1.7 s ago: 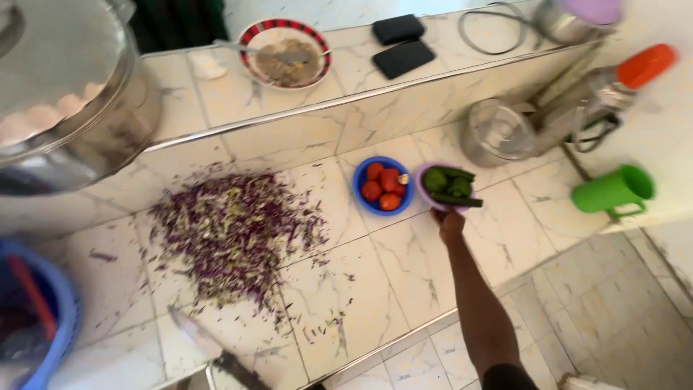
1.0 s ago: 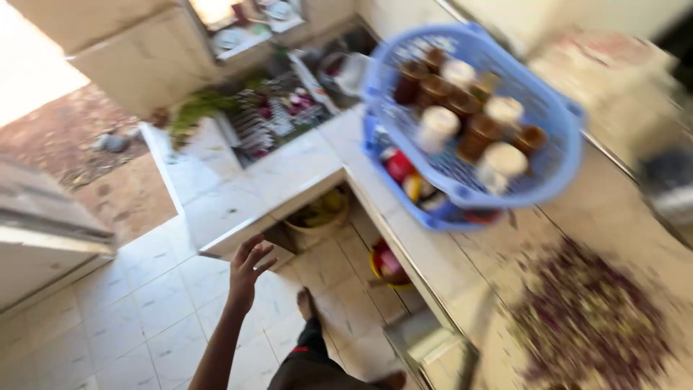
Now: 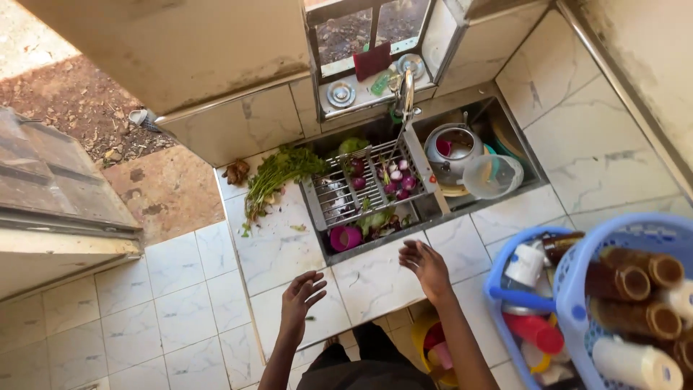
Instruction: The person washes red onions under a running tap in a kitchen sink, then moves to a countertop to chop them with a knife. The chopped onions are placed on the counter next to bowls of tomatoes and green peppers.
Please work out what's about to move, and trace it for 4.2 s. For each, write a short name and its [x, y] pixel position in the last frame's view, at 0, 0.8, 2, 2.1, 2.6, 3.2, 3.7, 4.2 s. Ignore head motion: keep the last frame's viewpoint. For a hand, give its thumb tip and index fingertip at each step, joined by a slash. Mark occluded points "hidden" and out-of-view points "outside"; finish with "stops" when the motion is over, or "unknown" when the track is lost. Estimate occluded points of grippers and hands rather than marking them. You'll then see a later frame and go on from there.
bunch of peeled red onions: [398, 179] [390, 185] [380, 185] [383, 187] [403, 174] [389, 171] [394, 169] [392, 174]
left hand: [311, 279]/[316, 272] [372, 184]/[364, 177] [355, 174]/[356, 171] [358, 173]/[357, 167] [384, 151]/[392, 146] [356, 162]/[352, 151] [350, 183]/[350, 171] [372, 148]/[361, 158]
right hand: [418, 242]/[406, 243] [390, 196]/[392, 173] [373, 184]/[375, 177] [369, 197]/[374, 191] [409, 156]/[401, 164] [387, 154]/[384, 151] [390, 143]/[389, 146] [390, 150]/[392, 154]

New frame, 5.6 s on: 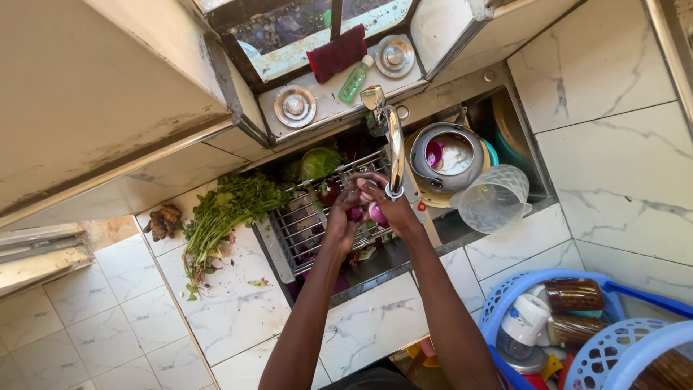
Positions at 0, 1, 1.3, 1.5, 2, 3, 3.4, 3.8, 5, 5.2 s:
bunch of peeled red onions: [367, 208] [373, 199] [369, 197] [375, 195] [372, 196] [377, 196] [379, 199] [379, 205] [373, 196] [380, 192]
left hand: [357, 199]/[355, 193] [370, 182]/[377, 177] [364, 181]/[371, 170] [370, 181]/[378, 169] [358, 175]/[366, 167] [372, 177]/[380, 180] [374, 183]/[379, 180] [369, 169]/[385, 180] [373, 178]/[379, 177] [375, 170]/[384, 166]
right hand: [371, 191]/[371, 183] [374, 185]/[376, 184] [377, 211]/[374, 201] [374, 210]/[375, 199] [373, 209]/[376, 206] [379, 192]/[382, 182] [375, 193]/[377, 189] [375, 191]/[383, 193] [364, 173]/[358, 170] [373, 185]/[379, 180]

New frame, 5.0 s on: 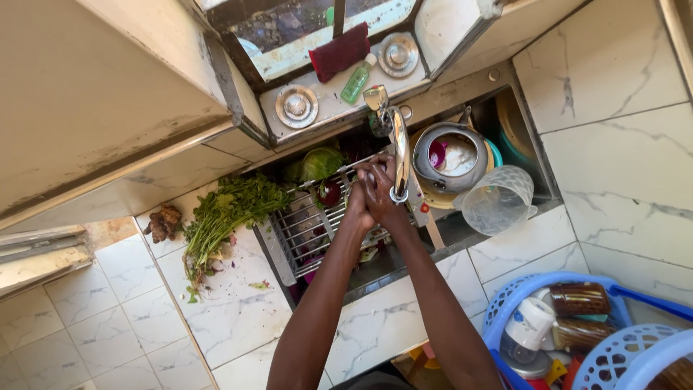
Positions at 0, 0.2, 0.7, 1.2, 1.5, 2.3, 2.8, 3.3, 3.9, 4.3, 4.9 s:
bunch of peeled red onions: [374, 195] [381, 191] [364, 197] [387, 193] [345, 203] [357, 215] [345, 237] [343, 234] [375, 182] [321, 218] [324, 225]
left hand: [373, 176]/[380, 175] [376, 169]/[385, 164] [356, 164]/[379, 183] [391, 159]/[397, 173] [330, 177]/[346, 191] [341, 193]/[367, 188] [330, 215]/[359, 209] [330, 211]/[356, 206] [358, 162]/[381, 156] [301, 198]/[328, 188] [299, 215]/[323, 198]
right hand: [365, 172]/[359, 169] [374, 184]/[380, 179] [388, 186]/[383, 170] [380, 213]/[387, 198] [375, 189]/[371, 184] [368, 171]/[362, 167] [359, 181]/[357, 190] [368, 185]/[369, 196] [396, 211]/[393, 209] [371, 208]/[373, 200] [366, 178]/[361, 178]

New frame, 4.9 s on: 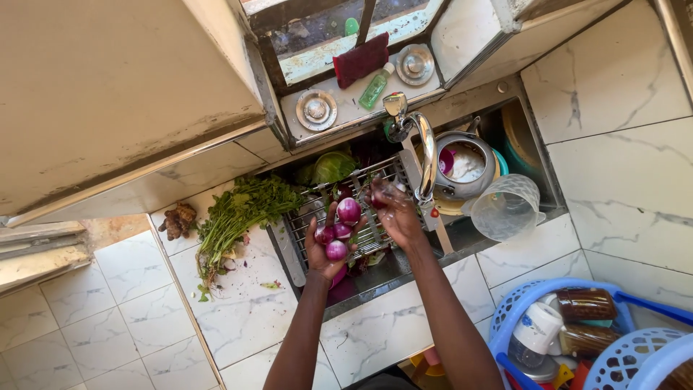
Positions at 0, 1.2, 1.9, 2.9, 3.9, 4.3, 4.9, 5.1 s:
bunch of peeled red onions: [338, 230] [333, 218] [339, 228] [350, 232] [314, 248] [318, 249] [325, 251] [326, 252]
left hand: [314, 218]/[337, 203] [304, 213]/[322, 193] [310, 218]/[329, 200] [327, 218]/[347, 202] [285, 236]/[306, 216] [292, 240]/[313, 217] [299, 234]/[322, 217] [300, 235]/[323, 218]
right hand: [382, 184]/[376, 184] [376, 194]/[375, 181] [391, 171]/[384, 184] [375, 218]/[370, 207] [385, 176]/[378, 192] [393, 176]/[387, 174] [376, 197]/[376, 191] [375, 197]/[376, 193]

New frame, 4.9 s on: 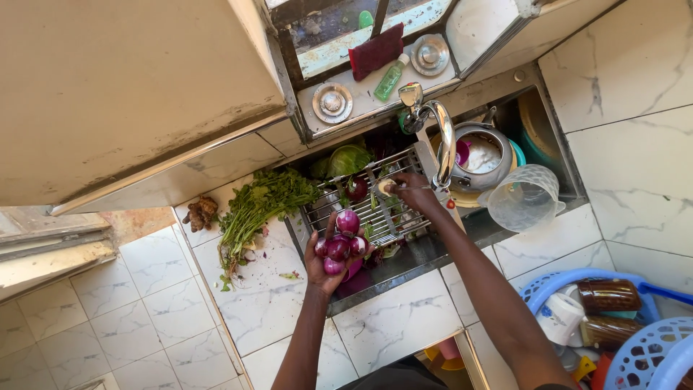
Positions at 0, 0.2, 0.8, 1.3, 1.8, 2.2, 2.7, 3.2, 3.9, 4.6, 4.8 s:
bunch of peeled red onions: [340, 243] [341, 244] [340, 248] [361, 240] [360, 250] [366, 246] [342, 259] [350, 263] [354, 262] [360, 262] [360, 262]
dark red unpeeled onion: [356, 188] [356, 188] [356, 188] [356, 188] [356, 188] [356, 188] [368, 193] [395, 193] [395, 197] [403, 198] [430, 187]
left hand: [315, 226]/[336, 210] [315, 227]/[337, 211] [316, 233]/[335, 216] [340, 221]/[361, 207] [350, 225]/[373, 227] [349, 228]/[372, 222] [321, 243]/[345, 230] [328, 248]/[351, 235] [333, 247]/[358, 235] [340, 245]/[364, 233] [339, 246]/[364, 234]
right hand: [390, 190]/[389, 184] [389, 191]/[389, 187] [396, 178]/[391, 176] [371, 236]/[374, 213] [358, 239]/[358, 225] [386, 198]/[380, 198] [358, 208]/[368, 179] [396, 183]/[391, 179] [391, 174]/[379, 178] [387, 178]/[383, 174] [410, 166]/[407, 160]

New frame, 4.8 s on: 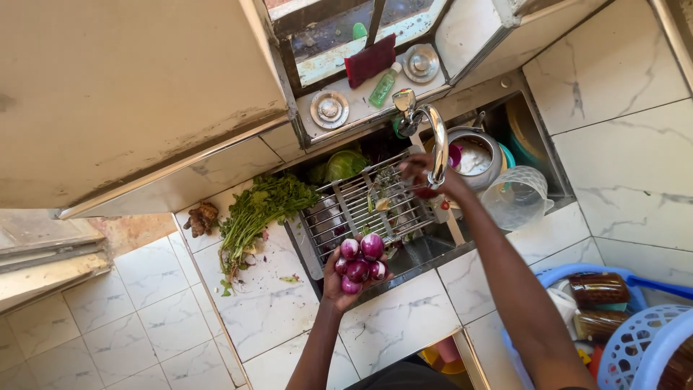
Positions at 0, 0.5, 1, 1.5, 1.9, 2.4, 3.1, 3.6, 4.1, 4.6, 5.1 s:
bunch of peeled red onions: [360, 261] [356, 261] [354, 257] [345, 261] [319, 278] [322, 321] outside outside outside outside outside
dark red unpeeled onion: [424, 186] hidden hidden hidden [449, 191] outside outside outside outside outside outside
left hand: [339, 246]/[363, 234] [334, 249]/[356, 236] [332, 245]/[355, 233] [323, 253]/[344, 240] [293, 266]/[315, 249] [292, 316]/[311, 293] outside outside outside outside outside
right hand: [405, 167]/[401, 161] [410, 101]/[392, 99] [387, 110]/[408, 98] [386, 98]/[411, 90] [419, 201]/[408, 174] [418, 266]/[420, 250] outside outside outside outside outside

